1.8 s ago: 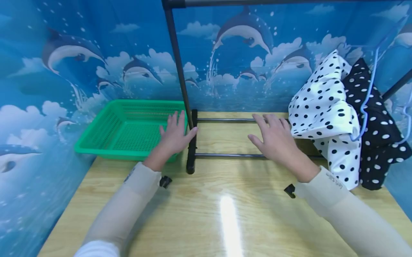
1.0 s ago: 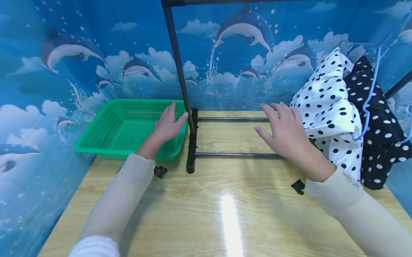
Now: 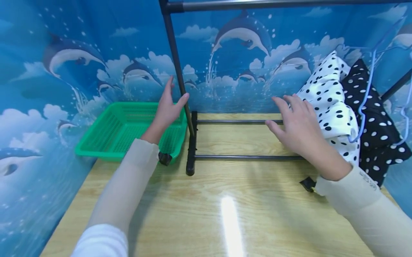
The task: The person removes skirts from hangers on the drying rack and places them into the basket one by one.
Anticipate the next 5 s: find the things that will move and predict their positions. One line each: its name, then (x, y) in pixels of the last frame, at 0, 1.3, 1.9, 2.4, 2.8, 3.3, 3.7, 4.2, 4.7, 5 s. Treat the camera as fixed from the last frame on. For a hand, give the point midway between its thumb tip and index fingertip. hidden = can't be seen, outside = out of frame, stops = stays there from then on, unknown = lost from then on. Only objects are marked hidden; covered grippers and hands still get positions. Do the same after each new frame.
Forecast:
white skirt with black polka dots: (330, 114) (330, 114) (330, 114) (330, 114) (330, 114) (330, 114) (316, 114) stops
left hand: (179, 82) (180, 69) (180, 71) (180, 73) stops
right hand: (270, 109) (323, 87) (352, 82) (363, 84) (369, 87) (368, 85) (364, 84) (359, 89) (359, 91) (359, 93)

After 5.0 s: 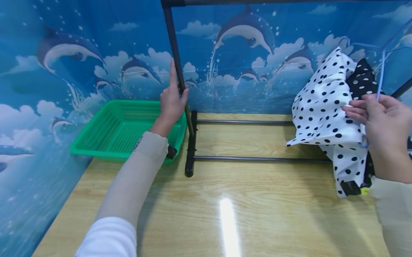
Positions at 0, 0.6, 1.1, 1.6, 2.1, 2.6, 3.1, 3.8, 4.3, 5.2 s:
white skirt with black polka dots: (326, 114) (325, 112) (321, 112) (311, 113) (305, 116) (293, 121) (284, 125) (275, 130) (270, 130) (269, 132)
light blue wire hanger: (382, 69) (382, 63) (381, 60) (370, 59) (361, 63) (344, 70) (331, 76) (320, 81) (314, 79) (312, 81)
right hand: (367, 93) (366, 92) (366, 91) (357, 94) (348, 98) (330, 110) (321, 116) (312, 123) (307, 123) (305, 124)

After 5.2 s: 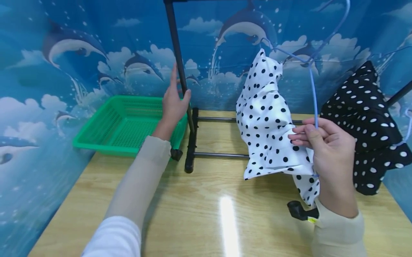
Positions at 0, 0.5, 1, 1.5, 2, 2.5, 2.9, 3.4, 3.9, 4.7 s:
white skirt with black polka dots: (267, 129) (266, 128) (264, 129) (260, 131) (261, 130) (260, 128) (259, 128) (258, 128) (257, 130) (255, 130)
light blue wire hanger: (312, 79) (311, 78) (307, 79) (301, 81) (302, 80) stops
left hand: (182, 75) (183, 84) (194, 95) (205, 105) (216, 111) (221, 118) (226, 121) (229, 123) (227, 125) (218, 120)
right hand: (305, 122) (304, 122) (300, 124) (296, 126) (297, 126) (299, 125) (297, 126) (297, 126) (297, 126) (299, 123)

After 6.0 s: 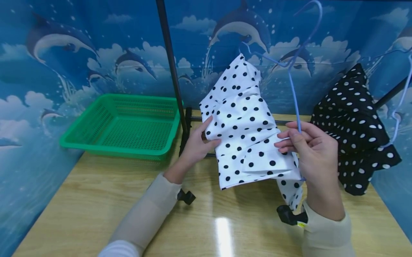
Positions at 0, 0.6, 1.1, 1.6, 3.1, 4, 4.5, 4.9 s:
light blue wire hanger: (291, 84) (288, 85) (285, 85) (284, 85) (278, 87) (281, 88) (281, 89) (285, 87)
left hand: (216, 128) (218, 132) (216, 132) (215, 130) (214, 131) (215, 137) stops
right hand: (288, 126) (286, 126) (284, 127) (283, 127) (273, 126) (275, 126) (277, 126) (279, 124)

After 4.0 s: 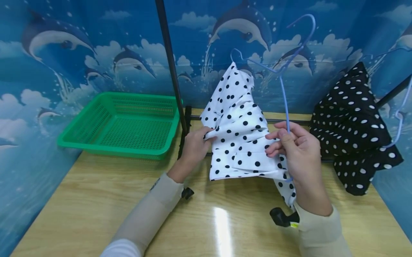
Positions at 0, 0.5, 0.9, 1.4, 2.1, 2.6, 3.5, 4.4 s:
white skirt with black polka dots: (238, 130) (237, 131) (240, 131) (238, 133) (243, 134) (241, 134) (230, 127) (226, 123)
left hand: (215, 136) (215, 135) (215, 136) (215, 141) (221, 150) (215, 144) (203, 132) (198, 129)

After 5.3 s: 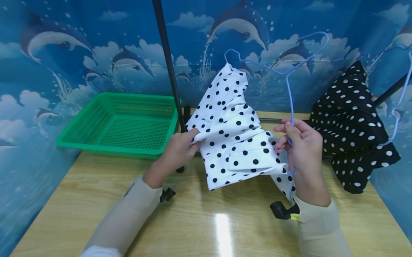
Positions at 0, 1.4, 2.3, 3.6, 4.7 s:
white skirt with black polka dots: (232, 131) (229, 129) (219, 125) (226, 128) (224, 130)
light blue wire hanger: (289, 89) (287, 88) (278, 90) (288, 99) (286, 100)
left hand: (201, 142) (197, 137) (185, 131) (193, 134) (188, 129)
right hand: (286, 119) (284, 120) (278, 123) (285, 122) (285, 124)

